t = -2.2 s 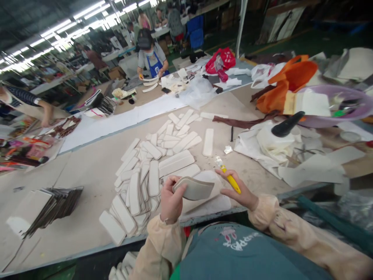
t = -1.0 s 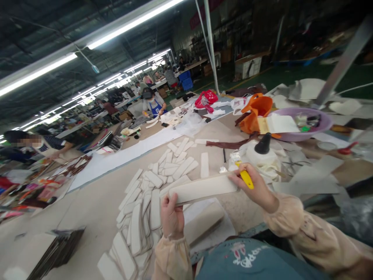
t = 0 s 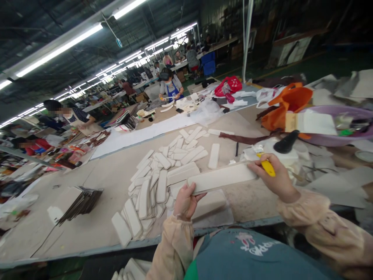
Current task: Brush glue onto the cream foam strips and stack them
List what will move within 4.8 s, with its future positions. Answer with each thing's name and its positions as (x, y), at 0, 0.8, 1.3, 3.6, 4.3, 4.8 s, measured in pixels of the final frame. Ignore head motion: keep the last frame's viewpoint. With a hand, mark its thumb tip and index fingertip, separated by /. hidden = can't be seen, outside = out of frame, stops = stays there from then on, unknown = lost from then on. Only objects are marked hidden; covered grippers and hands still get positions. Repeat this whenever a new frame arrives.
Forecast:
yellow-handled glue brush: (266, 165) (274, 165) (276, 166) hidden (211, 207) (197, 212)
right hand: (249, 165)/(260, 162) (255, 168)/(266, 163) (258, 169)/(269, 164) unknown

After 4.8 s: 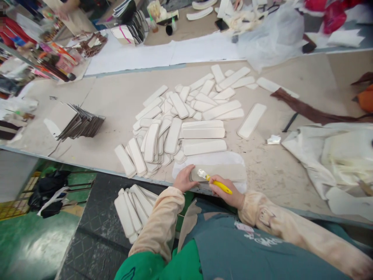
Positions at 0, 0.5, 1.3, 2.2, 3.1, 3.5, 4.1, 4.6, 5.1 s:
yellow-handled glue brush: (217, 183) (212, 179) (244, 184) (249, 183) (270, 184) (277, 191) (275, 196) (295, 185) (276, 192)
cream foam strip: (205, 147) (205, 147) (205, 147) (205, 147) (205, 147) (205, 147) (204, 146) (208, 143) (228, 202)
left hand: (198, 185)/(196, 167) (198, 183)/(195, 167) (198, 184)/(195, 166) (197, 182)/(195, 166) (197, 184)/(195, 166) (192, 159)/(193, 151) (192, 154)/(193, 152) (194, 149)/(197, 152) (209, 197)/(209, 197)
right hand: (212, 186)/(211, 187) (207, 180)/(207, 183) (235, 182)/(235, 185) (242, 183)/(242, 186) (261, 181)/(260, 183) (266, 188)/(266, 187) (265, 194)/(264, 192) (279, 184)/(284, 181) (260, 193)/(267, 189)

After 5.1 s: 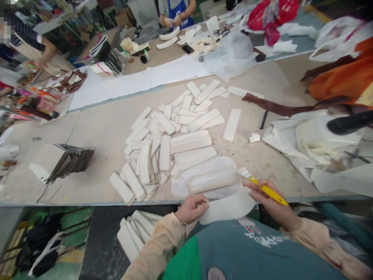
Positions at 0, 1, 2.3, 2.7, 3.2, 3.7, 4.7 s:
yellow-handled glue brush: (265, 188) (242, 170) (229, 182) (254, 176) (264, 180) (295, 182) (284, 182)
beige backing strip: (213, 180) (213, 180) (213, 180) (219, 181) (240, 185) (244, 187) (231, 201)
cream foam strip: (227, 208) (212, 179) (208, 180) (220, 179) (242, 183) (243, 185) (231, 199)
left hand: (208, 208)/(209, 208) (191, 183)/(188, 179) (191, 182)/(188, 182) (198, 182)/(195, 183) (216, 162)/(207, 160) (200, 161)/(195, 153) (183, 182)/(181, 173)
right hand: (252, 192)/(258, 187) (233, 173)/(237, 171) (225, 189)/(224, 183) (244, 182)/(246, 176) (249, 188)/(254, 180) (271, 182)/(279, 180) (263, 186)/(271, 183)

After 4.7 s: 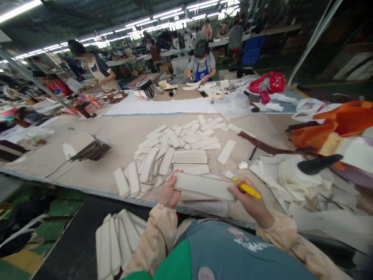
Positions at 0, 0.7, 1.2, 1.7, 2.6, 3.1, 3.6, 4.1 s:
yellow-handled glue brush: (245, 187) (201, 176) (194, 170) (211, 186) (193, 193) (223, 194) (195, 197) (220, 198)
beige backing strip: (205, 187) (161, 183) (97, 169) (119, 171) (130, 167) stops
cream foam strip: (205, 186) (154, 181) (96, 168) (119, 170) (130, 167) stops
left hand: (176, 176)/(176, 170) (154, 181)/(154, 178) (86, 177)/(91, 173) (125, 183)/(121, 183) (186, 201)/(184, 186) stops
right hand: (231, 187)/(238, 188) (192, 179)/(197, 178) (187, 172)/(190, 172) (203, 186)/(204, 187) (188, 194)/(188, 196) (218, 192)/(218, 196) (190, 198)/(190, 201) (215, 198)/(215, 201)

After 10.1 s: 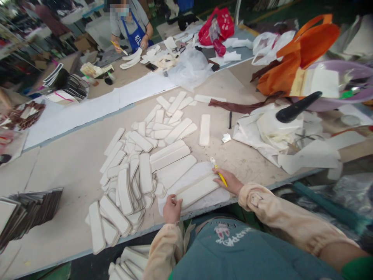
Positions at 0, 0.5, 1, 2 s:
yellow-handled glue brush: (220, 174) (225, 180) (249, 175) (247, 175)
beige backing strip: (197, 193) (200, 191) (194, 185) (199, 183)
cream foam strip: (197, 191) (200, 188) (194, 184) (199, 182)
left hand: (180, 199)/(175, 197) (189, 200)/(184, 199) (156, 173)/(154, 171) (161, 177)/(157, 172)
right hand: (216, 180)/(214, 174) (220, 191)/(220, 182) (232, 183)/(238, 176) (235, 174)/(237, 172)

